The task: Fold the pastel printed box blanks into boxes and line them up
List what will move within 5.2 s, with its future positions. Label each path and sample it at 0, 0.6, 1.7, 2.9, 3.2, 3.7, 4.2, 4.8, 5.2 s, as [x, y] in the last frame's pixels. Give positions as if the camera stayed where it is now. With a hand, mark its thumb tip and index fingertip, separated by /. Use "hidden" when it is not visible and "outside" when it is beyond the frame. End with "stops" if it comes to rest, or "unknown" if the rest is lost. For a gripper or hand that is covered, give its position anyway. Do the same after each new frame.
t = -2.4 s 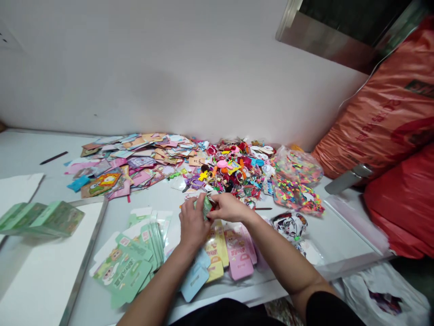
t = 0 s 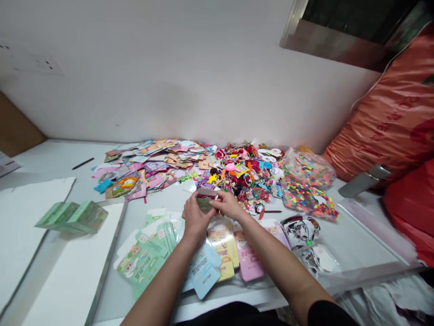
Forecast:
green printed box: [205, 201] [208, 205] [207, 204] [102, 214] stops
green printed box: [138, 263] [138, 263] [138, 263] [132, 270] [131, 248] [210, 208] [222, 203] [212, 197] [211, 205]
left hand: [213, 206]/[200, 191] [202, 199]/[202, 198] [203, 203]/[207, 201] [126, 261]/[116, 260] [134, 234]/[127, 227] [212, 214]/[211, 200] [209, 194]/[208, 191] [198, 192]/[200, 192] [201, 202]/[203, 201]
right hand: [211, 203]/[208, 196] [214, 198]/[210, 199] [211, 204]/[208, 202] [156, 254]/[158, 244] [156, 234]/[162, 232] [203, 229]/[202, 207] [218, 195]/[223, 204] [213, 205]/[208, 203] [211, 203]/[207, 206]

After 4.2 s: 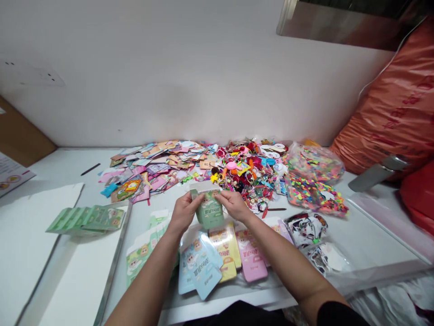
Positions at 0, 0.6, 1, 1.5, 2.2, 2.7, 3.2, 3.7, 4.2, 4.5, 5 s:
green printed box: [210, 209] [205, 200] [204, 209] [201, 211] [200, 213] [199, 214] [175, 199] [168, 200] [220, 196] [233, 201] [240, 205]
small clear trinket packet: hidden hidden hidden hidden hidden hidden hidden [193, 186] [226, 193] [237, 199] [243, 202]
left hand: [206, 196]/[206, 193] [195, 194]/[199, 193] [199, 204]/[203, 203] [197, 204]/[199, 200] [198, 212]/[201, 209] [189, 194]/[189, 197] [188, 207]/[173, 187] [183, 206]/[168, 189] [221, 205]/[211, 185] [227, 209]/[220, 188] [237, 216]/[228, 193]
right hand: [216, 196]/[221, 205] [213, 206]/[208, 204] [210, 205]/[207, 207] [204, 202]/[200, 200] [207, 212]/[201, 207] [205, 225]/[201, 207] [196, 184]/[197, 201] [196, 185]/[195, 185] [231, 192]/[231, 185] [241, 197]/[241, 193] [250, 200]/[248, 197]

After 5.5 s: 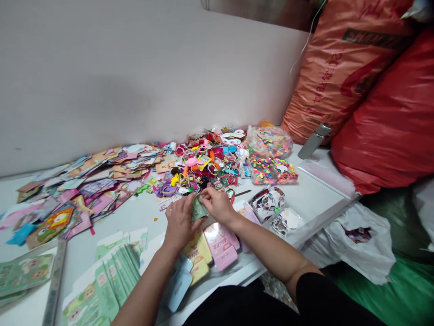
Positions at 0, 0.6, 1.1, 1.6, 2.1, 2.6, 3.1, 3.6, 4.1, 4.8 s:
green printed box: [198, 209] [193, 205] [200, 205] [206, 205] [213, 208] [206, 207] [203, 206] [189, 199] [193, 197] [193, 205]
small white accessory card: hidden hidden hidden [271, 192] [222, 204] [215, 203] hidden hidden hidden hidden
left hand: [203, 216]/[195, 195] [203, 212]/[191, 193] [209, 214]/[197, 193] [214, 215]/[202, 193] [217, 216]/[208, 195] [211, 214]/[202, 195] [209, 211]/[199, 194] [199, 204]/[184, 188] [203, 201]/[191, 188] [197, 209]/[187, 193]
right hand: [202, 199]/[199, 194] [237, 193]/[232, 192] [256, 202]/[254, 205] [272, 184]/[274, 183] [219, 194]/[219, 194] [218, 205]/[213, 208] [205, 208]/[205, 213] [258, 170]/[256, 170] [258, 166]/[259, 167] [198, 199]/[191, 201]

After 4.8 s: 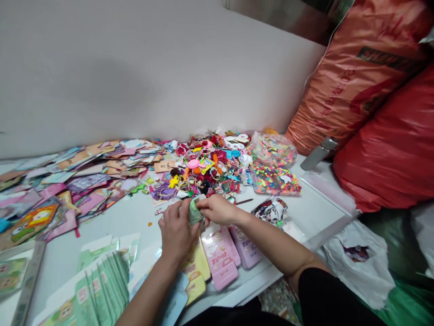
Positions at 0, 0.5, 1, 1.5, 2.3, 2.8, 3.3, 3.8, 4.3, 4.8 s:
green printed box: [195, 213] [166, 209] [168, 211] [168, 211] [167, 212] [162, 217] [161, 213] [163, 219] [169, 217] [165, 216]
small dark hair accessory: hidden hidden [229, 175] [220, 177] [171, 210] hidden hidden hidden hidden hidden
left hand: [197, 217]/[188, 199] [179, 212]/[158, 198] [179, 214]/[159, 200] [179, 215]/[160, 200] [177, 218]/[155, 206] [168, 220]/[156, 209] [170, 218]/[151, 206] [159, 217]/[161, 213] [160, 217]/[163, 211] [156, 217]/[157, 210]
right hand: [201, 207]/[193, 209] [226, 191]/[226, 189] [227, 179]/[227, 180] [221, 178]/[224, 179] [175, 212]/[174, 211] [161, 229]/[157, 229] [163, 218]/[165, 207] [167, 212]/[165, 207] [170, 212]/[169, 210] [163, 213]/[156, 210]

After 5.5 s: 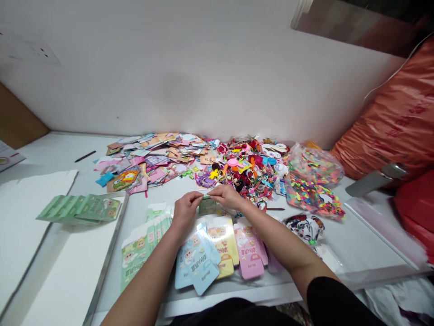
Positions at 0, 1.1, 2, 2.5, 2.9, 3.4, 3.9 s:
green printed box: [207, 205] [126, 195] [109, 208] stops
green printed box: [134, 258] [134, 258] [136, 269] [145, 247] [167, 233] [197, 212] [207, 201]
left hand: [202, 198]/[203, 197] [122, 198]/[121, 194] [133, 248]/[127, 246] [146, 222]/[142, 231] unknown
right hand: [210, 199]/[205, 199] [213, 203]/[210, 192] [158, 250]/[162, 237] [174, 228]/[176, 222] [162, 231]/[172, 211] [195, 227]/[197, 192] [208, 208]/[210, 202]

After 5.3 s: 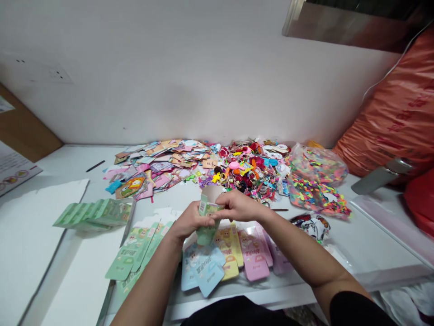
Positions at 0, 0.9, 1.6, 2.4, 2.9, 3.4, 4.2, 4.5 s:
green printed box: [208, 217] [207, 203] [210, 210] [212, 212] [212, 213] [208, 191] [221, 204] [228, 203]
left hand: [216, 224]/[218, 215] [201, 196]/[204, 194] [206, 203]/[208, 200] [205, 208]/[208, 206] [206, 215]/[211, 210] [197, 183]/[195, 181] [229, 214]/[218, 188] [236, 212]/[226, 189]
right hand: [212, 218]/[223, 219] [212, 200]/[209, 203] [211, 203]/[206, 200] [215, 207]/[210, 206] [218, 213]/[211, 207] [215, 211]/[211, 194] [270, 192]/[272, 194] [277, 192]/[277, 192]

